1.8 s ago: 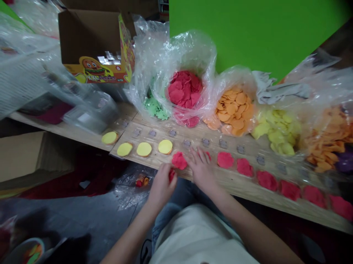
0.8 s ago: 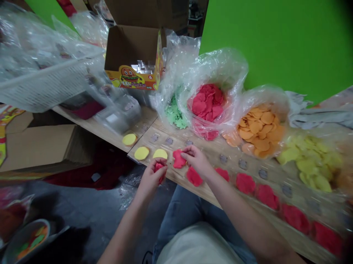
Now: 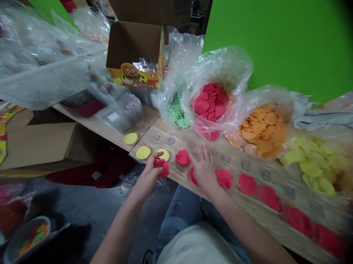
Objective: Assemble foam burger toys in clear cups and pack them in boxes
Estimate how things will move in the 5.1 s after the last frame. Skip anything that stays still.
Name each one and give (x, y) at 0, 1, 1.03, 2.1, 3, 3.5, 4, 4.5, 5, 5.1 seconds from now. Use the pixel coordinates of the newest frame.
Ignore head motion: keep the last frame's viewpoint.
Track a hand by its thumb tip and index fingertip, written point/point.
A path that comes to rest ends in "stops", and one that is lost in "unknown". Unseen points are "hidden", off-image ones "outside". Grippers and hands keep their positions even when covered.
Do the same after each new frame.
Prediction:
stack of red foam slices: (162, 167) hidden hidden (168, 155) (114, 177) (129, 173) (138, 170) (121, 169) (108, 162) (113, 159)
red foam slice: hidden hidden hidden hidden (141, 142) (143, 152) (143, 152) stops
left hand: (165, 167)/(164, 154) (157, 170)/(162, 158) (157, 170)/(163, 158) (161, 144)/(170, 141) (116, 173)/(113, 166) (128, 176)/(131, 156) (136, 175)/(141, 157) (121, 166)/(122, 155) (114, 158)/(111, 150) (116, 158)/(116, 144)
right hand: (194, 163)/(187, 152) (160, 172)/(160, 160) (163, 167)/(163, 157) (171, 150)/(173, 147) (136, 141)/(137, 137) (140, 150)/(137, 148) (148, 156)/(145, 148) (125, 159)/(128, 161) (127, 134)/(126, 135) (128, 134)/(127, 132)

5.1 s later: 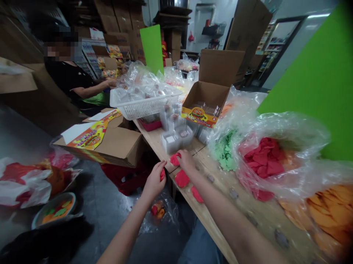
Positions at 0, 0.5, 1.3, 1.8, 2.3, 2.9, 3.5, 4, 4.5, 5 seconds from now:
bunch of green foam lettuce: hidden hidden hidden hidden hidden hidden (231, 144) (225, 193) (169, 194) (161, 173)
green foam lettuce leaf: hidden hidden hidden hidden hidden hidden hidden hidden (211, 179) (179, 155)
left hand: (164, 175)/(168, 162) (174, 170)/(177, 160) (227, 175)/(227, 167) (231, 160)/(225, 141) (229, 160)/(223, 152) (224, 169)/(222, 155) (236, 140)/(231, 137) (222, 181)/(225, 179) (166, 182)/(172, 179) (167, 169)/(167, 157)
right hand: (177, 156)/(175, 154) (186, 163)/(183, 156) (264, 161)/(257, 163) (246, 174)/(244, 166) (255, 172)/(253, 165) (257, 174)/(254, 165) (257, 172)/(254, 166) (238, 186)/(236, 178) (211, 175)/(210, 173) (181, 161)/(176, 156)

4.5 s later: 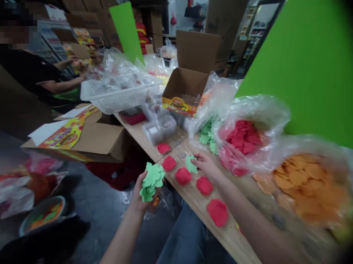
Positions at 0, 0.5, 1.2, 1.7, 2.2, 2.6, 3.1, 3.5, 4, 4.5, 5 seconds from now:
bunch of green foam lettuce: (152, 182) (143, 165) (138, 158) (151, 173) (145, 171) (139, 180) (160, 180) (161, 186) (158, 187) (148, 196) (154, 193)
green foam lettuce leaf: (191, 164) (162, 146) stops
left hand: (148, 171)/(155, 169) (148, 160)/(150, 149) (143, 155)/(146, 146) (154, 165)/(154, 162) (143, 166)/(147, 163) (142, 175)/(147, 170) (156, 186)/(163, 179) (158, 193)/(161, 190) (160, 181)/(163, 181) (152, 186)/(156, 186) (162, 193)/(164, 179)
right hand: (189, 159)/(189, 158) (163, 151)/(159, 147) (169, 148)/(165, 145) (164, 161)/(164, 159) (164, 165)/(163, 158) (166, 168)/(165, 166) (174, 174)/(171, 164) (175, 172)/(171, 160) (178, 181)/(171, 169) (169, 178)/(166, 168) (184, 176)/(184, 171)

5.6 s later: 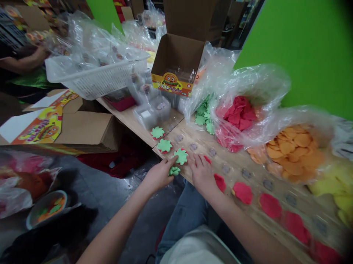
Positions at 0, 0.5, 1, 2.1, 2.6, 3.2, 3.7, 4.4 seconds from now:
bunch of green foam lettuce: (174, 171) (175, 171) (174, 174) (191, 187) (182, 181) (194, 181) (193, 178) (194, 187)
green foam lettuce leaf: hidden hidden hidden (200, 175) (207, 159) (205, 162) (204, 163) (203, 163)
left hand: (171, 176)/(178, 156) (170, 176)/(177, 154) (168, 179)/(178, 156) (194, 173)/(196, 175) (191, 181)/(192, 168) (189, 183)/(201, 163) (187, 181)/(199, 158) (188, 186)/(200, 168)
right hand: (194, 167)/(188, 156) (193, 161)/(186, 149) (188, 170)/(182, 159) (207, 173)/(206, 173) (206, 168)/(202, 165) (213, 170)/(208, 161) (213, 167)/(211, 158) (205, 169)/(205, 157)

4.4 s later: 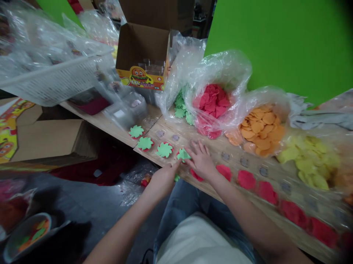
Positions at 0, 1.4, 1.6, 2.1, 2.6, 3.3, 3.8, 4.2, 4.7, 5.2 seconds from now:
bunch of green foam lettuce: (177, 178) (185, 182) (187, 180) (183, 178) (190, 186) (193, 182) (189, 188) (194, 181) (214, 183) hidden
green foam lettuce leaf: hidden (198, 174) (199, 176) (197, 168) (198, 169) (201, 168) (202, 165) stops
green foam lettuce leaf: hidden hidden hidden hidden hidden hidden hidden hidden (237, 174) (226, 169)
left hand: (172, 179)/(181, 160) (195, 168)/(196, 165) (202, 177)/(197, 168) (185, 180)/(190, 168) (183, 187)/(195, 166) (188, 184)/(199, 165) (182, 188)/(198, 171) (201, 163)/(204, 162) (222, 180)/(221, 168) (214, 185)/(229, 172)
right hand: (186, 159)/(186, 147) (203, 169)/(200, 167) (204, 173)/(200, 168) (200, 179)/(195, 173) (205, 168)/(202, 161) (205, 163)/(208, 165) (216, 180)/(209, 166) (216, 181)/(212, 168) (252, 174)/(245, 174) (232, 170)/(231, 162)

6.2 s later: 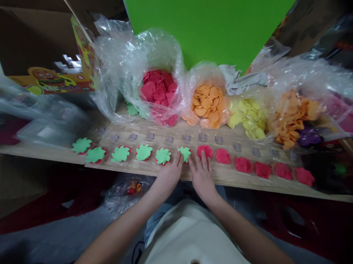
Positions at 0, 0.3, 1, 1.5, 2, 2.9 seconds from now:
bunch of green foam lettuce: hidden (180, 169) (191, 165) hidden hidden hidden
green foam lettuce leaf: hidden hidden (216, 150) (208, 152) (206, 151) hidden
left hand: (175, 168)/(184, 156) (179, 157)/(181, 151) (199, 165)/(202, 151) (196, 164)/(206, 151) (197, 168)/(206, 157) (227, 154)/(226, 152)
right hand: (197, 170)/(190, 157) (192, 168)/(188, 161) (219, 148)/(217, 145) (217, 163)/(212, 152) (219, 161)/(213, 149) (244, 151)/(238, 152)

